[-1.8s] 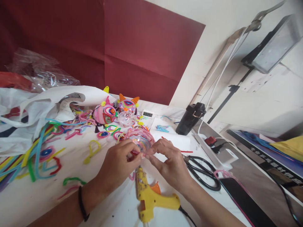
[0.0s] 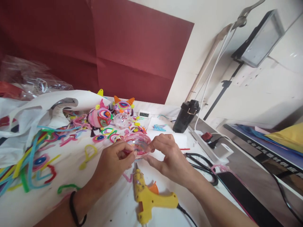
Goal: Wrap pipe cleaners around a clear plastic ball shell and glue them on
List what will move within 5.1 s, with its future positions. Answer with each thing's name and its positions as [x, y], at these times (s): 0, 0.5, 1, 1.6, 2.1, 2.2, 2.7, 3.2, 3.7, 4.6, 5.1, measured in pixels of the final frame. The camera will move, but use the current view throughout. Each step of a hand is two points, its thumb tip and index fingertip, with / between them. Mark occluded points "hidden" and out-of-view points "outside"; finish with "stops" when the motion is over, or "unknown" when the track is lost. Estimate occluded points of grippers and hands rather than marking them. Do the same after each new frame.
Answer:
left hand: [134, 153]/[134, 156] [137, 153]/[134, 158] [132, 155]/[130, 158] [132, 154]/[129, 158] [133, 157]/[132, 162] [133, 157]/[132, 162] [136, 156]/[136, 159] [137, 153]/[134, 156] [136, 148]/[136, 153] [132, 147]/[128, 131] [121, 136]/[125, 130]
right hand: [146, 155]/[147, 154] [146, 152]/[148, 157] [146, 153]/[147, 159] [158, 151]/[155, 155] [144, 157]/[143, 162] [144, 156]/[144, 161] [146, 153]/[147, 157] [153, 143]/[149, 144] [146, 159]/[148, 130] [147, 155]/[150, 145] [145, 159]/[151, 146]

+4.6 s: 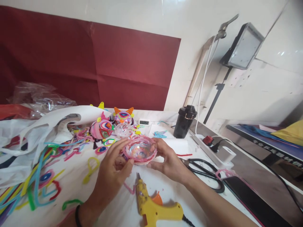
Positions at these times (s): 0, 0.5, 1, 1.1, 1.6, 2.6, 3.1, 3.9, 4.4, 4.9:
shell wrapped in colorful pipe cleaners: [140, 151] [139, 151] [139, 156] [139, 160] [142, 164] [138, 157] [138, 157] [141, 161] stops
left hand: [133, 157]/[129, 142] [122, 146]/[126, 140] [121, 146]/[125, 138] [122, 147]/[128, 141] [127, 154]/[133, 157] [131, 151]/[131, 155] [132, 154]/[132, 156] [137, 162]/[139, 166] [138, 163]/[140, 170] [139, 165]/[140, 171]
right hand: [147, 164]/[150, 154] [146, 168]/[151, 155] [149, 175]/[153, 157] [150, 174]/[153, 158] [158, 168]/[150, 157] unknown

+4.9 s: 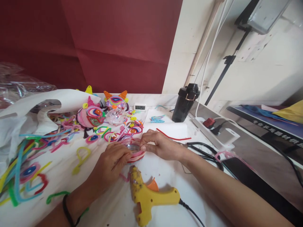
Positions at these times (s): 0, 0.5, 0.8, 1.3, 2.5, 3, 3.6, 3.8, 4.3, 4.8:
yellow hot glue gun: [148, 196] [148, 196] [148, 196] [148, 196] [146, 198] [151, 202] [197, 169] [198, 159] [184, 151] [170, 158]
left hand: [130, 155]/[132, 160] [130, 154]/[130, 161] [129, 154]/[130, 161] [130, 155]/[131, 161] [131, 163]/[131, 158] [131, 162]/[132, 158] [134, 164]/[135, 160] [131, 163]/[138, 157] [131, 170]/[145, 164] [134, 167]/[136, 145]
right hand: [139, 148]/[143, 153] [139, 149]/[142, 154] [138, 153]/[139, 154] [139, 151]/[140, 157] [159, 213]/[150, 194] [172, 214]/[151, 186] [208, 181]/[184, 162] [216, 176]/[190, 162] [199, 165]/[185, 161] [181, 166]/[171, 149]

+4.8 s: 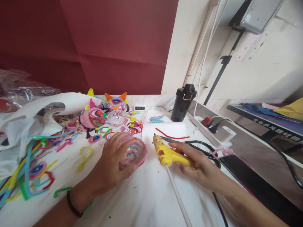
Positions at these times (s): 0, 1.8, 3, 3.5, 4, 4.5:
shell wrapped in colorful pipe cleaners: [133, 153] [130, 156] [93, 166] [106, 159] [100, 166] [105, 160]
bare clear plastic shell: [117, 118] [115, 115] [45, 134] [47, 136] stops
yellow hot glue gun: [168, 155] [155, 174] stops
left hand: [134, 164]/[135, 144] [121, 118]/[119, 112] [34, 137]/[42, 140] [37, 138]/[43, 143] [40, 137]/[46, 142] [38, 137]/[42, 141]
right hand: [178, 162]/[169, 146] [170, 168]/[163, 165] [92, 154]/[97, 142] [103, 145]/[110, 146] [92, 159]/[92, 163] [97, 143]/[101, 149]

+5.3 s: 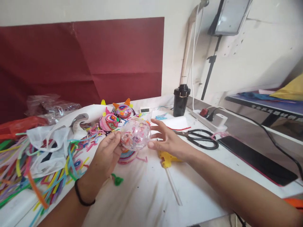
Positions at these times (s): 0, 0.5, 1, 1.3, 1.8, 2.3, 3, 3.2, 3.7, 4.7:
shell wrapped in colorful pipe cleaners: [127, 156] [127, 156] [127, 156] [127, 156] [127, 156] [127, 156] [121, 140] stops
bare clear plastic shell: [135, 134] [169, 126] [177, 126] [177, 124] [176, 124] [174, 124] [172, 130] [174, 128] [174, 130] [148, 169]
bent green pipe cleaner: [116, 179] [116, 179] [116, 179] [116, 179] [116, 179] [116, 179] [116, 179] [118, 181] [108, 177] [90, 169]
bunch of pipe cleaner eye decorations: [136, 129] [136, 129] [136, 129] [136, 129] [137, 135] [120, 129] hidden hidden hidden hidden
left hand: [125, 134]/[126, 139] [131, 133]/[130, 125] unknown
right hand: [147, 145]/[148, 121] [173, 130]/[171, 121] [183, 129]/[177, 122] [183, 127]/[177, 120] [181, 126]/[177, 120] [180, 127]/[175, 120] [178, 132]/[172, 124] [180, 131]/[174, 123] [180, 133]/[173, 123] [149, 169]/[144, 155]

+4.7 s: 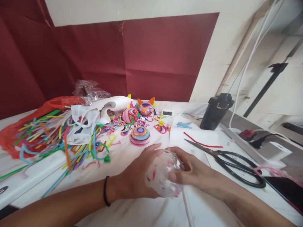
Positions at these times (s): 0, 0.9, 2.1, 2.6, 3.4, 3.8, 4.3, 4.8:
bare clear plastic shell: [165, 174] [153, 179] [162, 163] [163, 166] stops
yellow hot glue gun: [190, 171] [190, 171] [194, 163] [197, 161] stops
left hand: [164, 202]/[162, 152] [142, 201]/[151, 155] [162, 176]/[159, 144] [162, 181]/[161, 153] [163, 183]/[162, 155] [163, 182]/[163, 154] [165, 178]/[164, 155] [165, 178]/[164, 156]
right hand: [170, 175]/[163, 157] [193, 196]/[186, 187] [209, 166]/[196, 162] [170, 163]/[167, 164] [173, 165]/[173, 171] [173, 166]/[173, 169] [171, 169]/[173, 181] [171, 166]/[171, 178]

